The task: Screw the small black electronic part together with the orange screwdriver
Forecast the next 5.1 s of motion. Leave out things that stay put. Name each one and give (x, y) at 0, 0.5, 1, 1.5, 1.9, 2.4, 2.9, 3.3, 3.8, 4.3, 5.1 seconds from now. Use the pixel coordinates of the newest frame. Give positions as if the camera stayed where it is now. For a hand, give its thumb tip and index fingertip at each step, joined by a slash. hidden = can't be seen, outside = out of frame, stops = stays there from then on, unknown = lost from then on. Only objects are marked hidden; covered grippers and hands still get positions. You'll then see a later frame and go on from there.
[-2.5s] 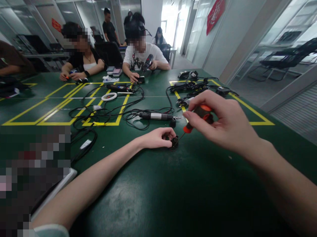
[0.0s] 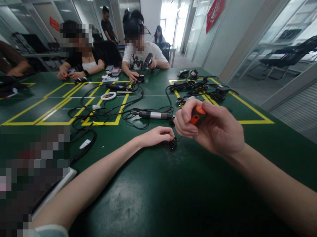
orange and black screwdriver: (196, 118) (205, 117) (208, 115) (212, 124) (205, 127) (198, 120) (196, 120) (197, 118) (193, 117) (189, 120) (183, 126)
small black electronic part: (172, 144) (172, 143) (172, 144) (173, 143) (173, 143) (172, 143) (172, 144) (172, 143) (172, 145) (172, 145) (180, 144)
left hand: (173, 140)/(175, 141) (173, 140)/(174, 141) (173, 140)/(174, 141) (174, 140)/(173, 141) (174, 140)/(173, 141) (173, 140)/(174, 141) (174, 140)/(175, 141) (174, 140)/(176, 140) (167, 117)/(169, 117) (198, 123)/(224, 135) (188, 114)/(206, 116)
right hand: (202, 100)/(192, 122) (213, 91)/(204, 128) (212, 84)/(212, 127) (202, 94)/(219, 137) (201, 102)/(199, 126) (206, 94)/(195, 120) (207, 97)/(193, 121) (211, 93)/(193, 122) (213, 86)/(187, 127) (192, 105)/(181, 129) (173, 148)/(168, 143)

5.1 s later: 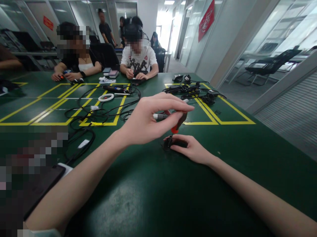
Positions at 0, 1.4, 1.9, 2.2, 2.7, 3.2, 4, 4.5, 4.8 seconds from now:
orange and black screwdriver: (177, 124) (183, 122) (162, 128) (161, 128) (178, 130) (179, 129) (180, 127) (180, 128) hidden
small black electronic part: (175, 143) (177, 149) (178, 149) (178, 150) (178, 149) (178, 149) (180, 151) (181, 151) (177, 149)
left hand: (181, 114)/(196, 116) (197, 126)/(198, 124) (161, 123)/(178, 118) (160, 124)/(177, 121) (202, 124)/(173, 127) (206, 122)/(213, 125) (190, 121)/(196, 121) (191, 123)/(194, 126) (192, 118)/(199, 120)
right hand: (169, 147)/(164, 142) (170, 153)/(168, 147) stops

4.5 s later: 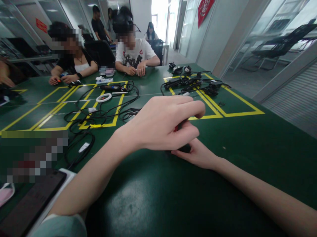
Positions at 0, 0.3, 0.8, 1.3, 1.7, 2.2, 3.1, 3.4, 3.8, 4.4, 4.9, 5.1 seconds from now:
left hand: (191, 121)/(195, 123) (192, 116)/(200, 117) (188, 114)/(202, 115) (185, 122)/(193, 127) (200, 123)/(199, 119) (192, 121)/(216, 128) (189, 125)/(221, 137) (200, 118)/(211, 118) (210, 116)/(216, 121) (214, 128)/(192, 119) (186, 122)/(220, 125) (200, 125)/(209, 118)

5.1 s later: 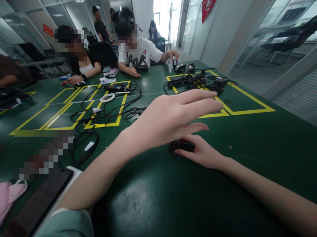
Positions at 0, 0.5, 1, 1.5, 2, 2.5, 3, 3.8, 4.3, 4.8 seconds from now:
orange and black screwdriver: (186, 126) (186, 129) (184, 125) (182, 121) (185, 125) (184, 121) (183, 125) (181, 129) (182, 114) (180, 129)
left hand: (204, 123)/(215, 116) (190, 125)/(231, 130) (208, 121)/(195, 120) (192, 122)/(224, 120) (201, 120)/(213, 122) (197, 120)/(215, 114) (196, 121)/(216, 122) (195, 119)/(193, 121) (200, 114)/(206, 114) (187, 123)/(210, 133)

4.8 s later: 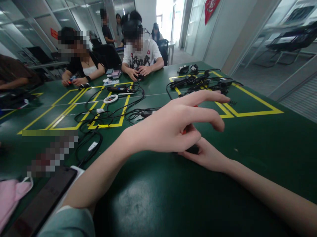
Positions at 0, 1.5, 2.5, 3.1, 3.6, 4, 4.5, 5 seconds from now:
small black electronic part: (192, 149) (186, 149) (186, 148) (186, 148) (185, 147) (190, 149) (185, 147) (191, 149)
left hand: (191, 124)/(215, 135) (218, 134)/(203, 119) (213, 134)/(208, 115) (189, 127)/(216, 136) (210, 133)/(195, 122) (185, 130)/(225, 137) (206, 130)/(205, 126) (187, 129)/(221, 136)

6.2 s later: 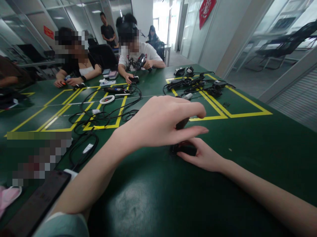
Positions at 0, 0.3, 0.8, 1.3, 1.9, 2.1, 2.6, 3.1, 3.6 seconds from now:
orange and black screwdriver: (181, 124) (185, 126) (191, 127) (187, 125) (186, 123) (184, 124) (190, 125) (191, 125) (187, 126)
left hand: (199, 127)/(196, 125) (186, 126)/(202, 124) (193, 124)/(219, 127) (191, 125)/(208, 118) (193, 126)/(198, 119) (187, 123)/(200, 118) (196, 128)/(199, 126) (205, 126)/(195, 128) (214, 128)/(202, 127)
right hand: (178, 153)/(175, 146) (177, 153)/(180, 151) (177, 152)/(184, 155) (176, 153)/(186, 153) (176, 153)/(187, 156) (176, 153)/(187, 153) (176, 154)/(174, 144) (176, 154)/(174, 150) (176, 154)/(172, 148)

